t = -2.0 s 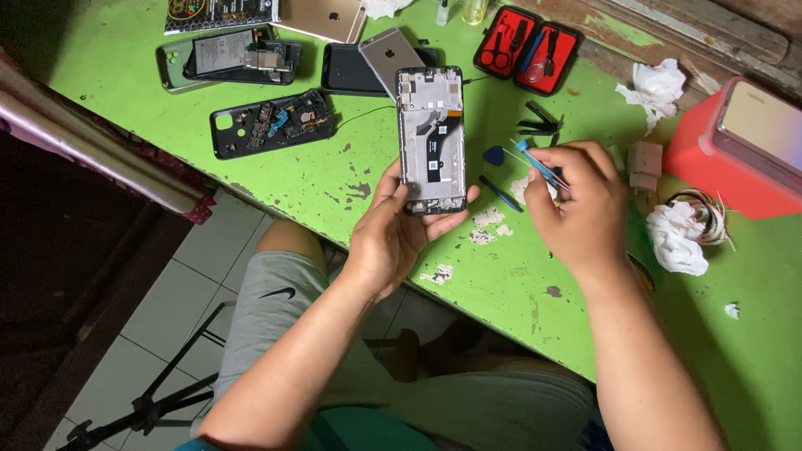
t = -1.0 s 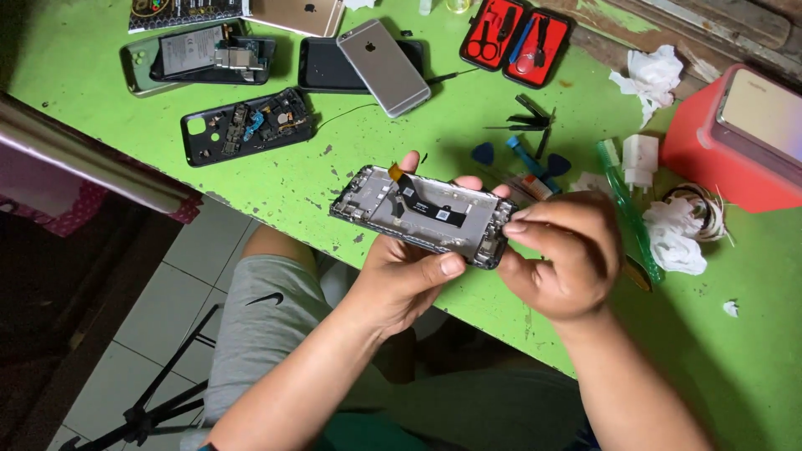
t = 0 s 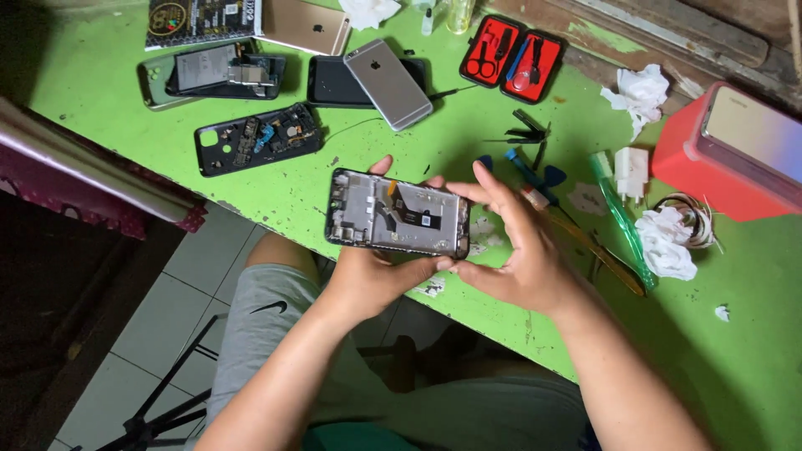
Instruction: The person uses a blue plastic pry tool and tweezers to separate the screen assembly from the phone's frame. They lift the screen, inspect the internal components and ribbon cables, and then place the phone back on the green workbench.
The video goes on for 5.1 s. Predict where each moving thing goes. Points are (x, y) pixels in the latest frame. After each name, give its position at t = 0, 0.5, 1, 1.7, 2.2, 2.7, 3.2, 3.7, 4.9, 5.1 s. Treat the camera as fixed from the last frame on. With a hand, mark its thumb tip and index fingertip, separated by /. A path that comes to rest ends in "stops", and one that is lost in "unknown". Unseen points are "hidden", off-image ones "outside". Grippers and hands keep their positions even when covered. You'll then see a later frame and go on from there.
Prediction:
phone screen assembly with ribbon cable: (397, 214) (393, 189) (388, 189) (391, 191) (389, 186) (400, 192) stops
left hand: (443, 259)/(392, 163) (257, 299)/(316, 358) outside (382, 248)/(367, 205) (383, 249)/(372, 206) (327, 152)/(316, 117) (346, 112)/(343, 113) (357, 177)/(357, 183) (247, 140)/(239, 133) (254, 146)/(247, 140)
right hand: (452, 262)/(481, 167) (428, 235)/(446, 155) (424, 241)/(436, 169) (430, 248)/(424, 204) (417, 224)/(408, 187) (444, 206)/(447, 171) (511, 212)/(509, 188) (483, 204)/(488, 186) (424, 219)/(436, 194) (399, 241)/(418, 179)

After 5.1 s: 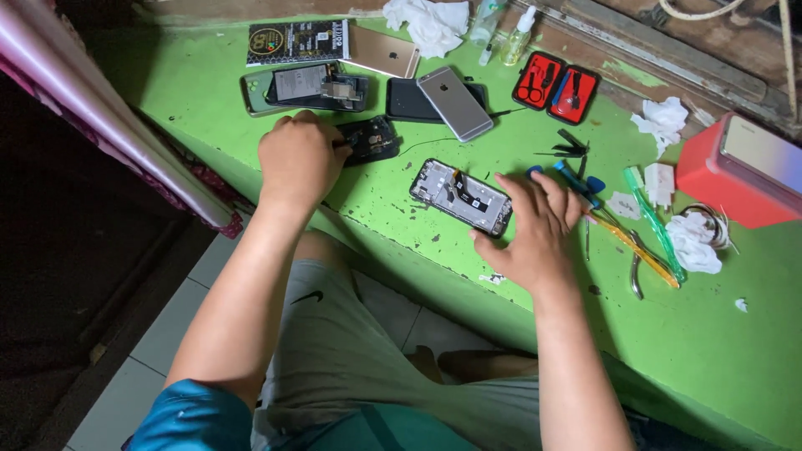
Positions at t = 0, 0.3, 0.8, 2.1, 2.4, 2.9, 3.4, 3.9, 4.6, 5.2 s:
phone screen assembly with ribbon cable: (461, 198) (462, 196) (451, 168) stops
small blue circuit board: hidden hidden (421, 187) (491, 235) stops
clear bottle with green cap: (486, 20) (486, 20) (486, 20) (486, 20) (486, 20) (486, 20) (486, 20) (486, 20) (486, 20) outside
left hand: (342, 150)/(336, 145) (340, 146)/(333, 144) (406, 194)/(416, 194) (451, 224)/(445, 214) (435, 207)/(418, 221) (436, 214)/(436, 196) (452, 235)/(459, 207) (455, 236)/(451, 204) (491, 208)/(490, 158) (534, 11)/(507, 7)
right hand: (475, 233)/(500, 178) (481, 232)/(502, 175) (469, 204)/(498, 145) (536, 239)/(514, 224) (538, 238)/(514, 224) (584, 243)/(586, 219) (573, 249)/(558, 229) (630, 200)/(632, 182) (639, 174)/(642, 201) (653, 175)/(659, 208)

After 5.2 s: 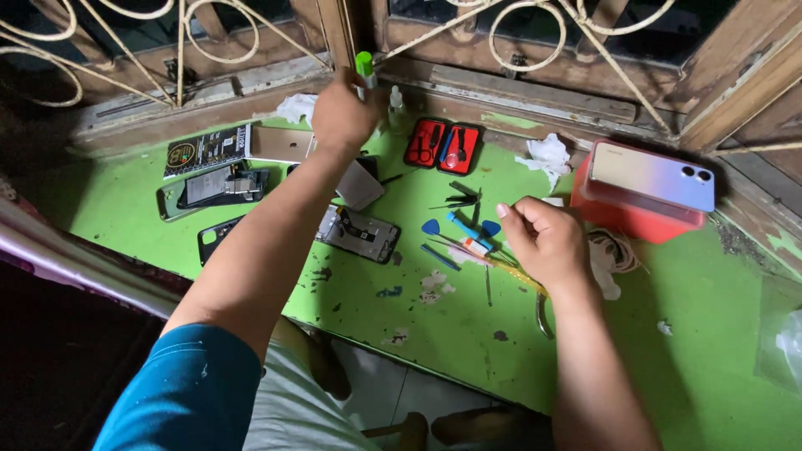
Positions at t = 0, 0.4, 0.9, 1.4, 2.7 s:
small yellowish spray bottle: (396, 108) (396, 108) (396, 108) (397, 105) (358, 276)
left hand: (383, 88)/(363, 89) (407, 114)/(386, 107) (402, 112)/(390, 117) (410, 119)/(389, 110) (358, 290)/(356, 266)
right hand: (503, 212)/(521, 241) (495, 212)/(513, 245) (491, 214)/(513, 246) (496, 216)/(511, 244) (359, 275)/(396, 282)

